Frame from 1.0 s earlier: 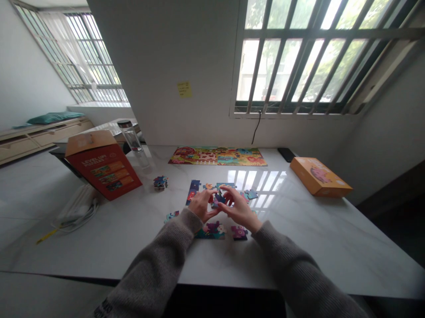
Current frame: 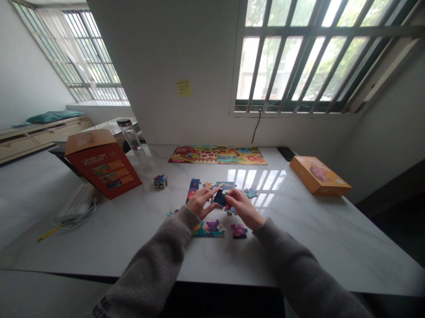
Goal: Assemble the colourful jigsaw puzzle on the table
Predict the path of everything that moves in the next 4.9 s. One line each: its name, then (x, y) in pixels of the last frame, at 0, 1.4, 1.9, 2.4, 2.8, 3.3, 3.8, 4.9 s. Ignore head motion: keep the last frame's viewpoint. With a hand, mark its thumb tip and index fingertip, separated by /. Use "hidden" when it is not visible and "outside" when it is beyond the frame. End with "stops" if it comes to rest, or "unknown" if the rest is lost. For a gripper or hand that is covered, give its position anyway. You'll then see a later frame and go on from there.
dark blue puzzle piece: (220, 198) (222, 196) (219, 194) (219, 196) (219, 196) (218, 195) (233, 186) (234, 186)
left hand: (217, 203)/(219, 188) (214, 201)/(218, 191) (218, 204)/(216, 190) (214, 205)/(217, 191) (215, 206)/(218, 192) (213, 203)/(216, 190) (228, 193)/(231, 181) (229, 192)/(232, 191)
right hand: (224, 195)/(229, 199) (224, 202)/(221, 186) (222, 200)/(220, 189) (227, 196)/(225, 189) (224, 199)/(222, 192) (252, 192)/(248, 185) (244, 197)/(242, 188) (242, 187)/(237, 185)

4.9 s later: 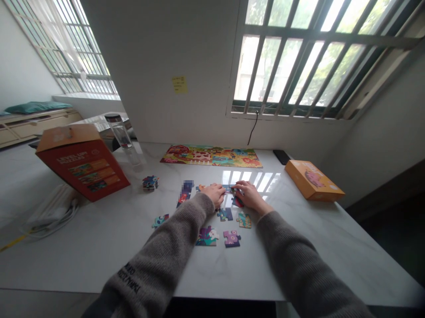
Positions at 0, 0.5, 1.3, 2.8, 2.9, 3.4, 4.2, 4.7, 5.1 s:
light blue puzzle piece: hidden hidden (246, 198) (257, 206) (258, 211) (267, 213) stops
purple puzzle piece: hidden hidden hidden (213, 206) (213, 205) (221, 200) (223, 202) (237, 195) (237, 198)
left hand: (223, 196)/(226, 195) (223, 197)/(226, 195) (223, 197)/(225, 195) (207, 210)/(213, 200) (207, 209)/(214, 198) (222, 209)/(222, 188) (220, 210)/(219, 197) (216, 202)/(217, 193) (214, 203)/(218, 197)
right hand: (236, 191)/(232, 188) (234, 195)/(229, 190) (248, 192)/(243, 189) (252, 204)/(254, 209) (251, 201)/(253, 206) (226, 197)/(226, 194) (231, 202)/(226, 198) (241, 200)/(235, 191) (240, 202)/(235, 198)

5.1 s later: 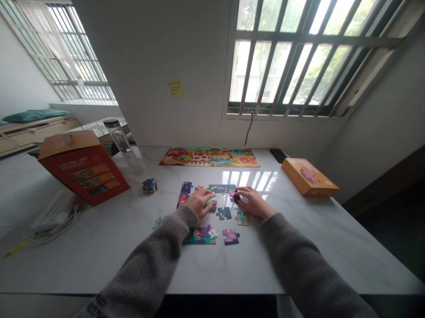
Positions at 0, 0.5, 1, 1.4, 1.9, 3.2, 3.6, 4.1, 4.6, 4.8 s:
purple puzzle piece: (235, 197) (236, 198) (233, 205) (230, 209) hidden hidden hidden hidden hidden hidden
green and blue puzzle piece: (212, 207) (212, 207) (212, 206) (211, 206) (215, 200) (197, 204) stops
white and teal puzzle piece: hidden hidden hidden hidden hidden (208, 206) (210, 212) (224, 203) (220, 205) (225, 211)
left hand: (213, 203)/(217, 197) (211, 202)/(215, 197) (207, 207)/(212, 196) (208, 211)/(209, 202) (217, 207)/(212, 197) (193, 208)/(192, 199) (195, 207)/(196, 197) (204, 234)/(207, 226) (205, 243)/(206, 233) (204, 244)/(205, 234)
right hand: (238, 200)/(234, 197) (240, 202)/(233, 195) (237, 209)/(230, 205) (235, 213)/(228, 209) (223, 200)/(221, 192) (213, 211)/(212, 205) (215, 209)/(214, 203) (220, 207)/(220, 200) (222, 208)/(222, 203) (222, 215)/(223, 207)

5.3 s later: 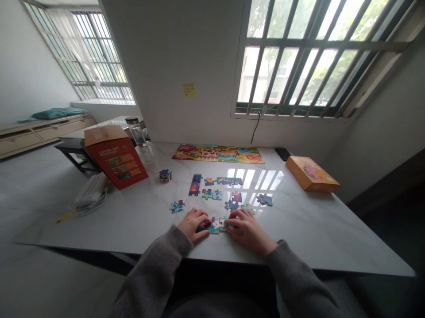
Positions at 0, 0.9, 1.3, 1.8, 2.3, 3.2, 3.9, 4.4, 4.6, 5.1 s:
yellow and green puzzle piece: (248, 208) (248, 208) (248, 208) (248, 208) (249, 209) (244, 218) (234, 227) stops
left hand: (209, 231)/(210, 224) (205, 225)/(211, 223) (204, 223)/(209, 222) (185, 214)/(189, 212) (198, 222)/(204, 221) (222, 239)/(227, 233) (222, 240)/(228, 229) (224, 241)/(232, 228) (225, 240)/(231, 228) (225, 235)/(231, 227)
right hand: (231, 231)/(224, 225) (248, 218)/(242, 215) (246, 224)/(241, 223) (257, 214)/(249, 209) (252, 215)/(247, 204) (246, 218)/(243, 212) (243, 233)/(229, 220) (239, 232)/(234, 231) stops

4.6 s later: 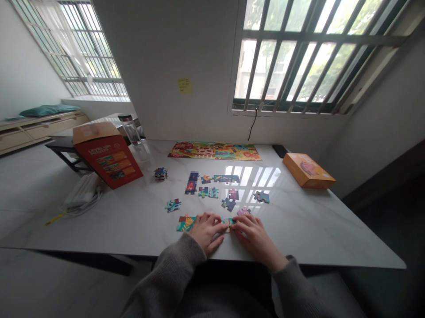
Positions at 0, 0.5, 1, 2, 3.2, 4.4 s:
teal and purple puzzle piece: (173, 205) (173, 205) (173, 205) (173, 205) (173, 201) (167, 195)
left hand: (222, 238)/(228, 226) (222, 234)/(228, 225) (222, 238)/(229, 228) (159, 211)/(159, 203) (171, 205)/(173, 197) (164, 199)/(166, 192)
right hand: (237, 231)/(232, 231) (238, 231)/(231, 230) (243, 225)/(235, 221) (250, 220)/(243, 210) (248, 219)/(245, 211) (264, 200)/(262, 192)

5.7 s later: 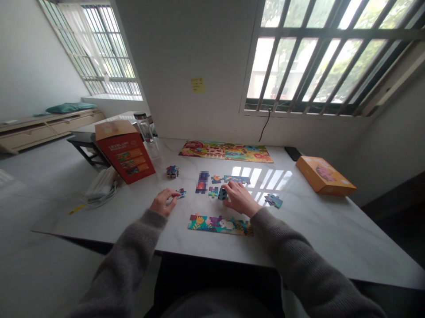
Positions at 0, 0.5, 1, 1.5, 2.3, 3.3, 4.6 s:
teal leaf-patterned edge puzzle piece: (223, 193) (208, 199) (196, 208) (179, 219) (179, 218) (190, 221) (191, 221)
left hand: (176, 197)/(179, 196) (190, 208)/(190, 195) (195, 216)/(194, 201) (176, 225)/(178, 212) (201, 238)/(208, 229) (184, 226)/(187, 221) (185, 226)/(189, 216)
right hand: (226, 200)/(222, 190) (213, 199)/(209, 187) (201, 206)/(196, 194) (203, 243)/(195, 227) (217, 250)/(207, 228) (225, 250)/(214, 229) (235, 231)/(228, 226)

